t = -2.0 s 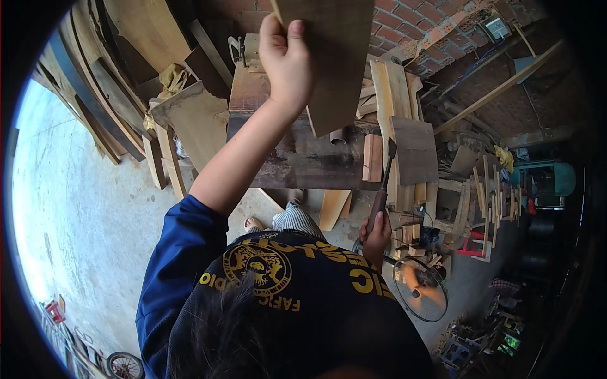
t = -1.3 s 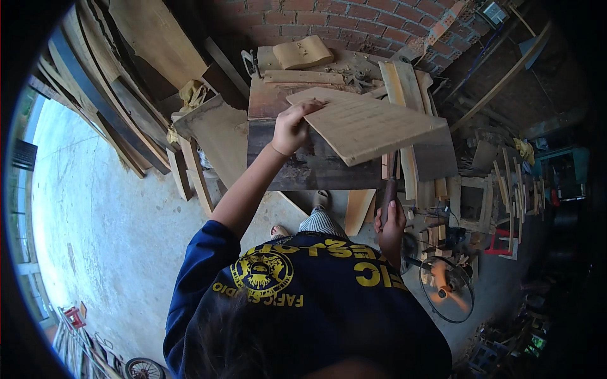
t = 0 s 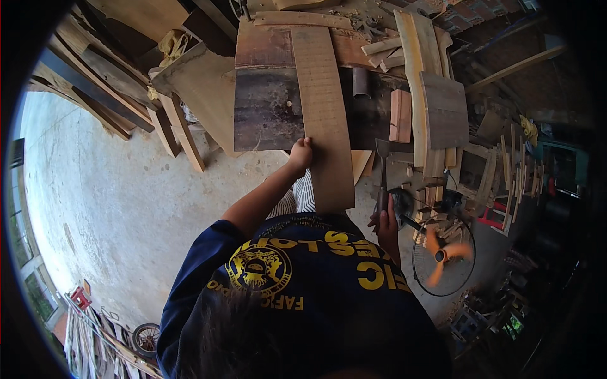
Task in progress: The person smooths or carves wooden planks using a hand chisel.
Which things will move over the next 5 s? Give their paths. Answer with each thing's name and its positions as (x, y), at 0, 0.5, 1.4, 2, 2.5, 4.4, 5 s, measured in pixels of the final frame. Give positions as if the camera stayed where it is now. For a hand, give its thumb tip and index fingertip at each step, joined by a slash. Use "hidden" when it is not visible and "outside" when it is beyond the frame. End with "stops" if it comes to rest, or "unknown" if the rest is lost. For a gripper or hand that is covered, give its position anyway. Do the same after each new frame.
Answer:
wide-bladed hand chisel: (383, 180) (354, 167) (346, 118) (346, 123) (341, 110) (354, 163) (334, 94)
left hand: (306, 136)/(311, 139) (309, 142)/(310, 153) (315, 150)/(316, 161) (317, 156)/(316, 164) (317, 154)/(316, 161) (319, 148)/(320, 157) (315, 147)/(312, 149)
right hand: (383, 210)/(388, 194) (360, 191)/(362, 172) (351, 141)/(354, 124) (351, 152)/(354, 135) (347, 135)/(350, 119) (361, 187)/(363, 167) (339, 116)/(339, 101)

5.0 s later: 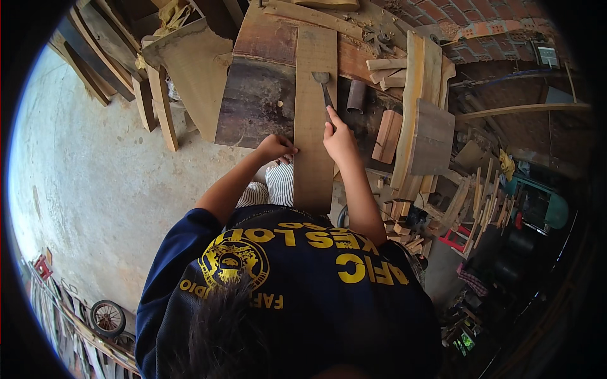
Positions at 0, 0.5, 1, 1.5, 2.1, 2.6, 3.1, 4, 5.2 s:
wide-bladed hand chisel: (328, 102) (322, 120) (327, 54) (327, 52) (324, 60) (322, 177) (315, 143) (314, 89) (316, 80)
right hand: (328, 127)/(331, 111) (323, 144)/(326, 126) (325, 72)/(327, 61) (326, 71)/(329, 60) (323, 78)/(327, 64) (331, 202)/(338, 186) (317, 171)/(321, 154) (315, 111)/(318, 96) (316, 98)/(319, 84)

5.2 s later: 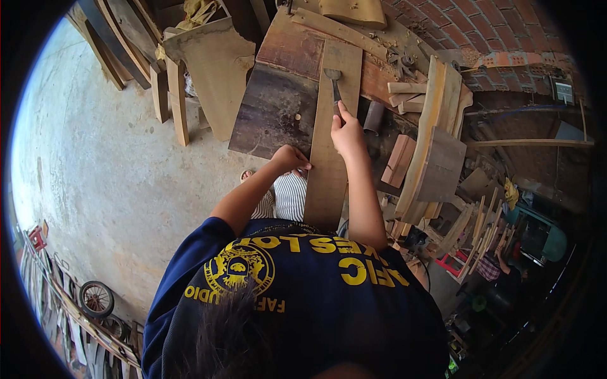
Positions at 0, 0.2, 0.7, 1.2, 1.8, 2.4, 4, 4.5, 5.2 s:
long light wooden plank: (328, 129) (334, 132) (334, 131) (338, 130) (314, 102) (368, 41) hidden (401, 122) (360, 174)
wide-bladed hand chisel: (338, 97) (341, 65) (346, 121) (348, 201) (345, 193) (340, 189) (359, 194) (356, 213) (380, 192)
left hand: (310, 167)/(307, 166) (311, 167)/(307, 165) (308, 155)/(308, 159) (326, 126)/(326, 123) (300, 108)/(305, 106) (322, 67)/(321, 60) unknown
right hand: (336, 116)/(340, 102) (340, 83)/(344, 72) (344, 145)/(349, 128) (342, 225)/(349, 230) (337, 219)/(346, 219) (333, 217)/(343, 211) (347, 218)/(353, 216) (347, 218)/(353, 216) (340, 178)/(342, 176)

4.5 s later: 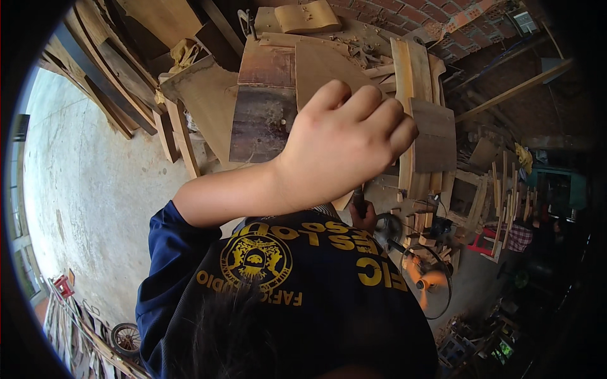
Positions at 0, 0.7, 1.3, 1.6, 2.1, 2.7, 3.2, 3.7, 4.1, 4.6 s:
long light wooden plank: (327, 71) (323, 132) (320, 137) (317, 138) (314, 137) (312, 131) stops
wide-bladed hand chisel: (359, 199) (377, 173) (360, 193) (352, 190) (338, 185) (334, 187) (330, 105) (330, 104) (335, 153) (336, 167)
left hand: (377, 132)/(388, 125) (358, 219)/(360, 210) (339, 224)/(353, 220) (333, 223)/(345, 220) (327, 222)/(339, 219) (300, 189)/(295, 184) (265, 141)/(253, 126) (273, 150)/(259, 123) unknown
right hand: (351, 206)/(358, 203) (336, 169)/(338, 168) (358, 214)/(357, 213) (351, 212)/(355, 200) (339, 207)/(341, 189) (335, 208)/(337, 191) (330, 122)/(331, 111) (330, 120)/(333, 110) (335, 184)/(341, 161) (335, 193)/(342, 172)

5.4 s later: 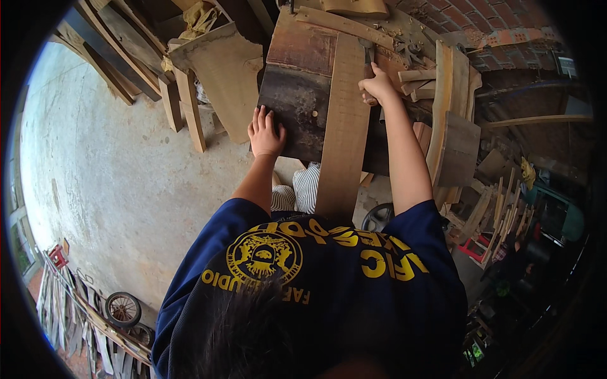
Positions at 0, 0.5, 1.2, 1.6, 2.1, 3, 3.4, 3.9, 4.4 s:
wide-bladed hand chisel: (369, 64) (369, 157) (350, 195) (351, 196) (361, 205) (360, 115) (355, 143) (361, 87) (358, 122)
right hand: (365, 87)/(370, 65) (366, 184)/(377, 163) (351, 214)/(352, 199) (352, 217)/(353, 202) (362, 226)/(362, 211) (359, 136)/(359, 127) (355, 158)/(356, 146) (358, 104)/(359, 97) (353, 144)/(361, 133)

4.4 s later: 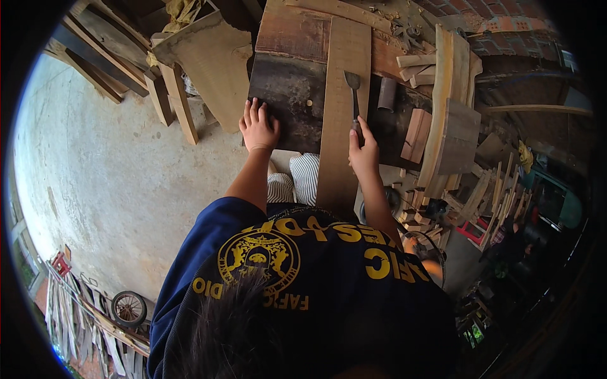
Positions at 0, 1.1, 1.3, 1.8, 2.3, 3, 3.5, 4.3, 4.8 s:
wide-bladed hand chisel: (356, 110) (363, 168) (363, 166) (368, 147) (367, 146) (371, 145) (375, 144) (372, 160) (386, 88)
right hand: (351, 133)/(358, 121) (352, 190)/(359, 185) (352, 187)/(358, 184) (357, 166)/(363, 168) (356, 164)/(363, 167) (359, 160)/(366, 166) (363, 160)/(369, 165) (368, 184)/(375, 178) (376, 104)/(385, 109)

